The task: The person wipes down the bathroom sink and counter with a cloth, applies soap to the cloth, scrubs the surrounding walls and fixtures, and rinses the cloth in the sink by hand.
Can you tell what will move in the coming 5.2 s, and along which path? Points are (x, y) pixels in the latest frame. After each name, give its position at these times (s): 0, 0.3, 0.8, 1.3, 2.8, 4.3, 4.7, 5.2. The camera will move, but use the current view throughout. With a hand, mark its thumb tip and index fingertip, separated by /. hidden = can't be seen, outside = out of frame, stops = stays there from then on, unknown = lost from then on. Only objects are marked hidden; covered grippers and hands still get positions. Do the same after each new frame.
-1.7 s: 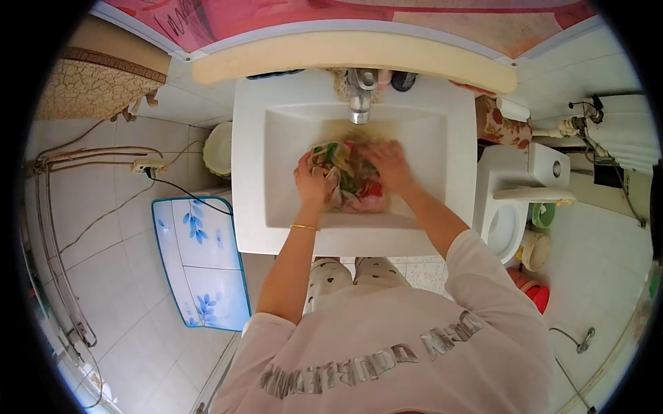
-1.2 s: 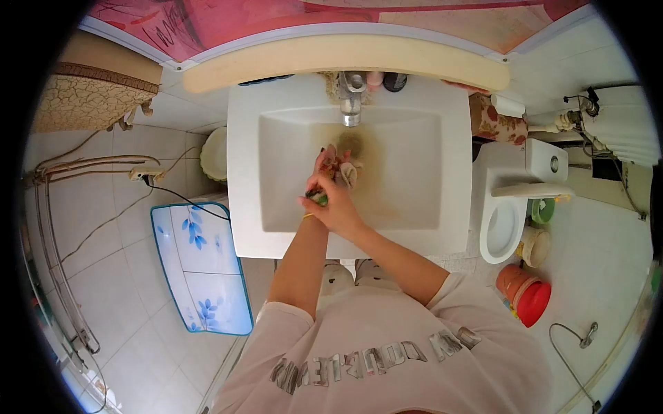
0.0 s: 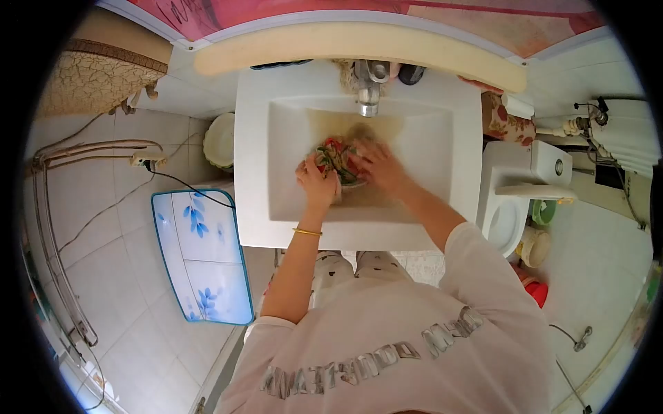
colorful floral cloth: (340, 162) (349, 169) (364, 169) (368, 166) (369, 175) (338, 218) (363, 259) (372, 160)
left hand: (328, 173)/(313, 154) (329, 179)/(328, 155) (371, 190)/(369, 154) (343, 169)/(361, 136) (381, 130)/(378, 127) (271, 135)/(381, 88) (458, 165)/(481, 93) (376, 110)/(386, 93)
right hand: (361, 176)/(352, 153) (375, 180)/(365, 164) (359, 174)/(367, 176) (412, 144)/(368, 142) (393, 194)/(340, 178) (363, 198)/(320, 226) (335, 277)/(345, 270) (342, 174)/(352, 177)

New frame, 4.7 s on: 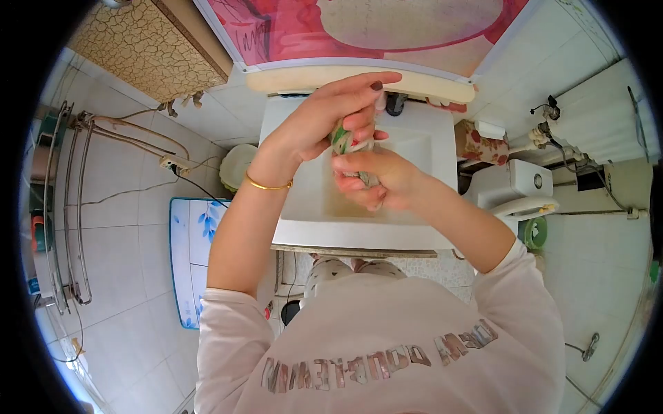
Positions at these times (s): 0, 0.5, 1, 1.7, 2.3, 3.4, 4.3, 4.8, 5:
colorful floral cloth: (352, 153) (363, 151) (360, 149) (305, 194) (295, 188) (444, 247) (515, 283) (501, 276) (509, 283)
left hand: (380, 91)/(400, 80) (365, 117)/(372, 108) (351, 131)/(320, 120) (275, 172)/(282, 164) (274, 177)/(272, 164) (480, 235)/(475, 236) (536, 267)/(540, 257) (522, 251)/(521, 242) (528, 260)/(527, 251)
right hand: (337, 162)/(343, 175) (343, 161)/(350, 165) (349, 166)/(358, 153) (397, 169)/(379, 150) (460, 176)/(452, 158) (501, 286)/(507, 278) (565, 330)/(567, 327) (530, 313)/(549, 291) (537, 318)/(551, 296)

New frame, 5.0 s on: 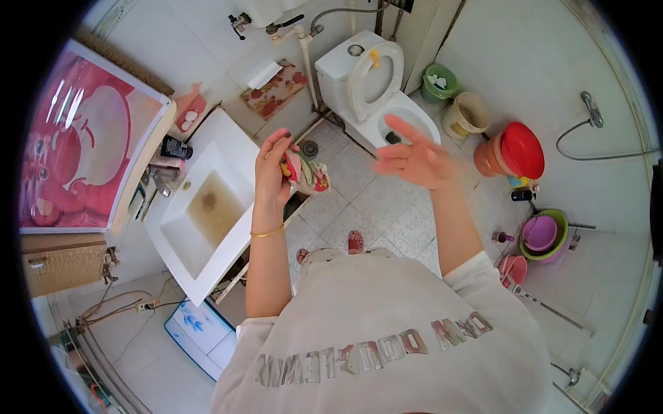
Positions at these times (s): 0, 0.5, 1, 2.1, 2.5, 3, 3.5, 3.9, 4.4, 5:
colorful floral cloth: (305, 172) (268, 199) (194, 264) (148, 319) (133, 308) (127, 303) (110, 302) (96, 318) (87, 314) (62, 315)
left hand: (286, 137)/(286, 130) (240, 175)/(245, 165) (177, 259)/(176, 237) (147, 323)/(141, 319) (136, 325)/(137, 323) (133, 298)/(131, 296) (115, 300)/(114, 292) (106, 314)/(102, 303) (96, 316)/(91, 307) (60, 320)/(53, 315)
right hand: (379, 161)/(369, 123) (277, 221)/(274, 188) (195, 242)/(201, 243) (131, 310)/(134, 302) (125, 306)/(126, 293) (125, 312)/(121, 309) (112, 328)/(108, 324) (95, 332)/(80, 321) (70, 307)/(72, 314) (71, 306)/(74, 303)

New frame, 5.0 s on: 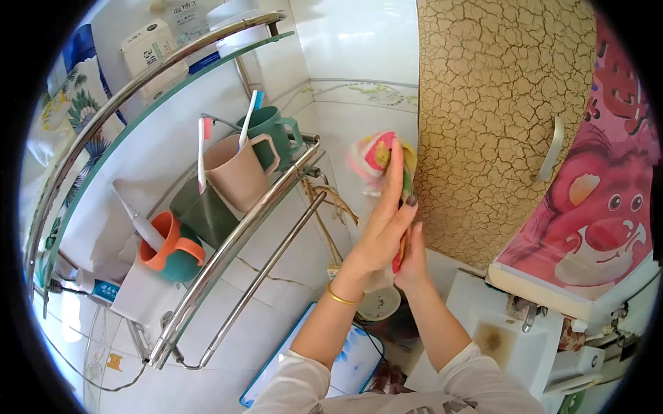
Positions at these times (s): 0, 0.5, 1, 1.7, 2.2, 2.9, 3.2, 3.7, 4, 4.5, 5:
colorful floral cloth: (383, 176) (408, 256) (382, 329) (387, 266) (362, 123) (294, 42) (308, 117) (290, 50) (310, 119) (334, 205) (326, 149)
left hand: (418, 201)/(395, 143) (404, 269)/(383, 210) (357, 329)/(342, 287) (388, 322)/(377, 280) (385, 193)/(370, 136) (367, 115)/(347, 73) (372, 155)/(358, 113) (364, 192)/(365, 158) (363, 228)/(370, 203) (381, 241)/(388, 220) (373, 239)/(380, 218)
right hand: (417, 220)/(390, 201) (419, 258)/(409, 235) (388, 316)/(371, 301) (392, 283)/(390, 247) (353, 139)/(375, 113) (265, 49)/(278, 19) (291, 129)/(298, 104) (261, 53)/(274, 21) (290, 134)/(298, 103) (320, 223)/(330, 200) (304, 163)/(307, 136)

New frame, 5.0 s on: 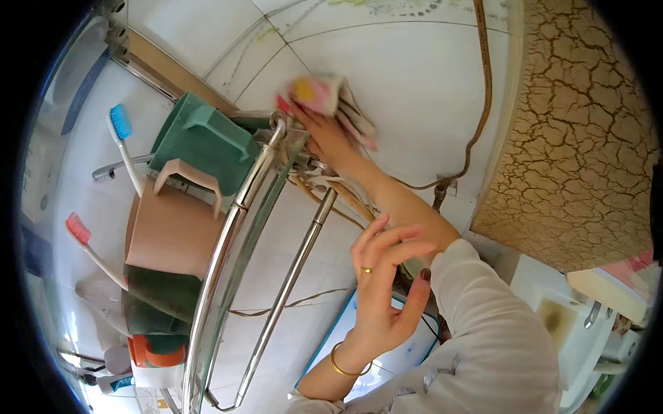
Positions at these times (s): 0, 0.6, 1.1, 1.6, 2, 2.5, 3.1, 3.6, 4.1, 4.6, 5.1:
colorful floral cloth: (326, 108) (286, 80) (371, 166) (427, 215) (373, 350) (410, 391) outside (488, 395) (488, 391) (478, 396) (473, 397)
vanity cabinet door with metal handle: hidden hidden hidden hidden hidden (506, 396) (506, 396) (514, 394) (517, 397) (516, 407) (514, 409)
left hand: (417, 278)/(429, 247) (413, 278)/(423, 253) (386, 311)/(396, 300) (372, 352)/(381, 346) (349, 363)/(358, 338) (395, 377)/(416, 372) outside (501, 381)/(497, 384) (496, 378)/(498, 383) (486, 383)/(486, 389) (481, 384)/(482, 388)
right hand: (299, 137)/(289, 99) (252, 99)/(241, 59) (364, 179)/(362, 154) (433, 232)/(439, 209) (373, 366)/(380, 347) (405, 413)/(408, 406) (502, 406)/(499, 403) (535, 388)/(526, 385) (529, 387)/(525, 386) (525, 396)/(521, 395) (522, 399)/(518, 397)

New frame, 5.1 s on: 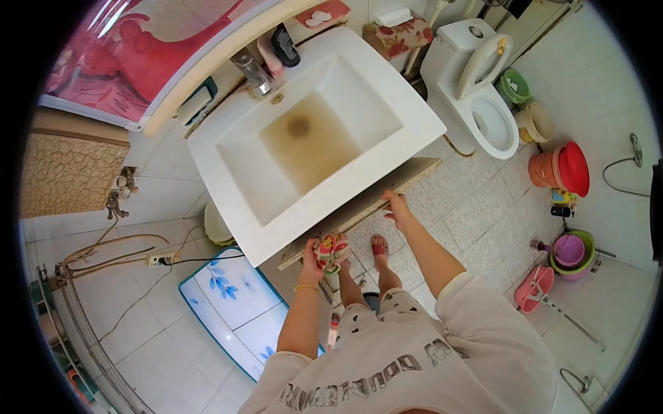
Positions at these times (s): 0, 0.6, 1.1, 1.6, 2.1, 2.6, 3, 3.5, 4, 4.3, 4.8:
colorful floral cloth: (330, 252) (323, 239) (334, 246) (339, 241) (345, 257) (278, 266) (155, 279) (99, 268) (70, 287) (57, 237) hidden
left hand: (315, 237)/(327, 237) (313, 225)/(323, 223) (326, 232)/(335, 233) (328, 230)/(331, 226) (333, 245)/(342, 245) (278, 288)/(260, 260) (164, 295)/(156, 278) (109, 276)/(106, 269) (85, 252)/(72, 254) (63, 219)/(51, 218) unknown
right hand: (382, 193)/(389, 195) (376, 195)/(387, 180) (387, 198)/(393, 181) (382, 208)/(379, 192) (376, 239)/(374, 233) (289, 260)/(286, 248) (148, 277)/(149, 270) (80, 271)/(78, 263) (68, 310)/(60, 308) unknown

